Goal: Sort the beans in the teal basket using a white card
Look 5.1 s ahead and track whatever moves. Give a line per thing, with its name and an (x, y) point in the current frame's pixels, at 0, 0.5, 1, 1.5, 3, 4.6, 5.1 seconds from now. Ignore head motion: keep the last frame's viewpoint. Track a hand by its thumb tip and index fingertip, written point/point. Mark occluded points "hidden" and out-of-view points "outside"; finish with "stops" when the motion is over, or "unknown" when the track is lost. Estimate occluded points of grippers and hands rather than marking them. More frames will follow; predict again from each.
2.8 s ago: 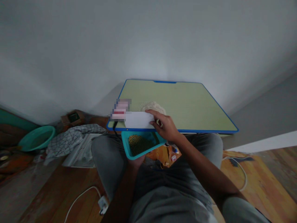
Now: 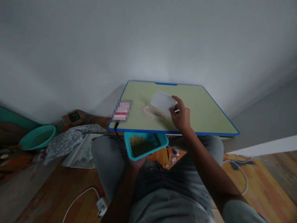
white card: (163, 103) (157, 106) (158, 107) (159, 109) (161, 108) (157, 108) (148, 115)
right hand: (171, 110)/(170, 97) (166, 111)/(164, 98) (167, 112)/(166, 100) (167, 113)/(165, 103) (169, 112)/(169, 101) (166, 112)/(166, 99) (157, 119)/(156, 106)

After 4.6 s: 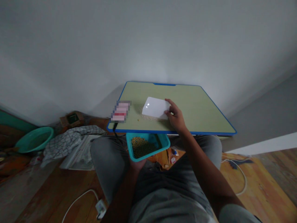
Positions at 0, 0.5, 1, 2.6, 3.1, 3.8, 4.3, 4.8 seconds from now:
white card: (156, 108) (147, 115) (145, 118) (148, 120) (159, 108) (165, 102) (164, 103) (162, 104)
right hand: (165, 112)/(164, 100) (156, 120)/(155, 107) (154, 122)/(150, 110) (156, 122)/(154, 110) (167, 113)/(167, 101) (173, 107)/(173, 95) (172, 109)/(172, 96) (170, 109)/(170, 97)

